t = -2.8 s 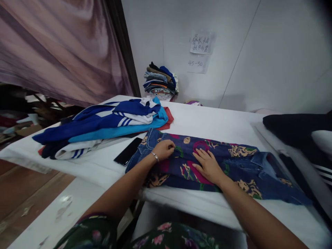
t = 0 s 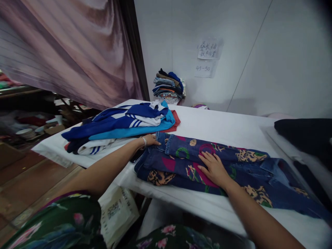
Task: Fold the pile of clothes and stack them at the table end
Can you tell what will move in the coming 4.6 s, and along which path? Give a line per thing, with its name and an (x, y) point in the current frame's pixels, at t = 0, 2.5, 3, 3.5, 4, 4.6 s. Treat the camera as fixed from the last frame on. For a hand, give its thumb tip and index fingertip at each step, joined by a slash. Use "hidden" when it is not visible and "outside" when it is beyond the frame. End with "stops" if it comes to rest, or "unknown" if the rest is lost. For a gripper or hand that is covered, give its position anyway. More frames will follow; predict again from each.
patterned denim jacket: (220, 168) (227, 166) (228, 166) (228, 167) (225, 168) (225, 168)
left hand: (163, 145)/(160, 142) (236, 183)/(233, 161) (231, 165)/(230, 156) (222, 167)/(222, 154) stops
right hand: (199, 166)/(198, 156) (250, 145)/(238, 145) (242, 189)/(248, 175) (252, 191)/(247, 175) (225, 169)/(230, 158) (233, 156)/(237, 149)

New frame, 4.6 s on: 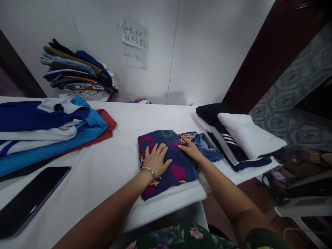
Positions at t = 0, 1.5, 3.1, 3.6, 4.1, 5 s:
patterned denim jacket: (174, 159) (184, 153) (171, 151) (142, 172) (152, 168) (152, 171)
left hand: (171, 159)/(169, 147) (156, 141)/(153, 132) (131, 136)/(140, 139) (43, 164)/(83, 160) (74, 178)/(67, 163) (78, 195)/(89, 190)
right hand: (177, 146)/(179, 138) (200, 136)/(197, 129) (151, 120)/(148, 108) (111, 120)/(112, 118) (116, 173)/(111, 157) (135, 181)/(122, 170)

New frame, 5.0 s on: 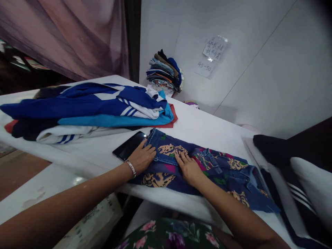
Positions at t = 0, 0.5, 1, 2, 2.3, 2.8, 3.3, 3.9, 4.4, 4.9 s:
patterned denim jacket: (200, 171) (200, 170) (194, 169) (197, 169) (202, 170) (209, 174) (208, 174) (219, 174) (223, 175) (227, 175)
left hand: (153, 156)/(156, 156) (157, 155)/(162, 148) (167, 152)/(165, 141) (149, 154)/(145, 143) (146, 157)/(143, 147) (150, 147)/(140, 140) (157, 140)/(156, 148) (203, 139)/(198, 131) (217, 121)/(216, 121) (226, 176)/(222, 158)
right hand: (182, 169)/(176, 155) (190, 170)/(182, 159) (212, 164)/(213, 154) (175, 160)/(175, 147) (174, 158)/(175, 146) (173, 162)/(172, 150) (175, 162)/(172, 150) (198, 150)/(192, 139) unknown

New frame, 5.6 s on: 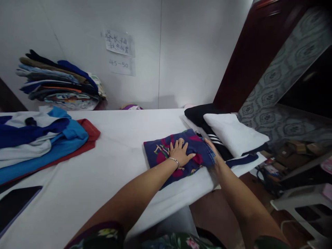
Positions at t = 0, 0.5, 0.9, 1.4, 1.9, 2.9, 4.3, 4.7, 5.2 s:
patterned denim jacket: (177, 156) (178, 159) (174, 160) (176, 160) (173, 163) (172, 162) (153, 162) (157, 162) (152, 162)
left hand: (196, 153)/(187, 143) (168, 140)/(164, 137) (157, 140)/(155, 144) (161, 139)/(159, 138) (180, 167)/(176, 152) (153, 150)/(145, 144) (142, 159)/(136, 150) stops
right hand: (204, 138)/(193, 144) (202, 147)/(200, 140) (183, 146)/(184, 139) (183, 141)/(185, 135) (178, 139)/(179, 135) (196, 149)/(199, 145) (143, 149)/(145, 141) (168, 143)/(170, 137) (168, 167)/(169, 154)

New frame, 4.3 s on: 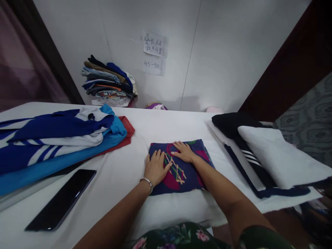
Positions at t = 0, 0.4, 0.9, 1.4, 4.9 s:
patterned denim jacket: (179, 166) (181, 166) (179, 167) (179, 166) (248, 115)
right hand: (171, 152)/(172, 143) (194, 149)/(195, 143) (195, 176)/(195, 162) (212, 175)/(212, 166) (262, 115)/(257, 115)

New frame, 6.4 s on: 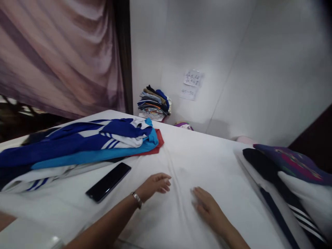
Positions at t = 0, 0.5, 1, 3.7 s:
blue and white track jacket: (83, 140) (83, 140) (79, 140) (198, 207)
left hand: (169, 178)/(170, 179) (132, 146)/(131, 136) (116, 132)/(116, 131) (168, 167)/(166, 167)
right hand: (197, 204)/(193, 191) (194, 208)/(190, 197) (195, 209)/(191, 197) unknown

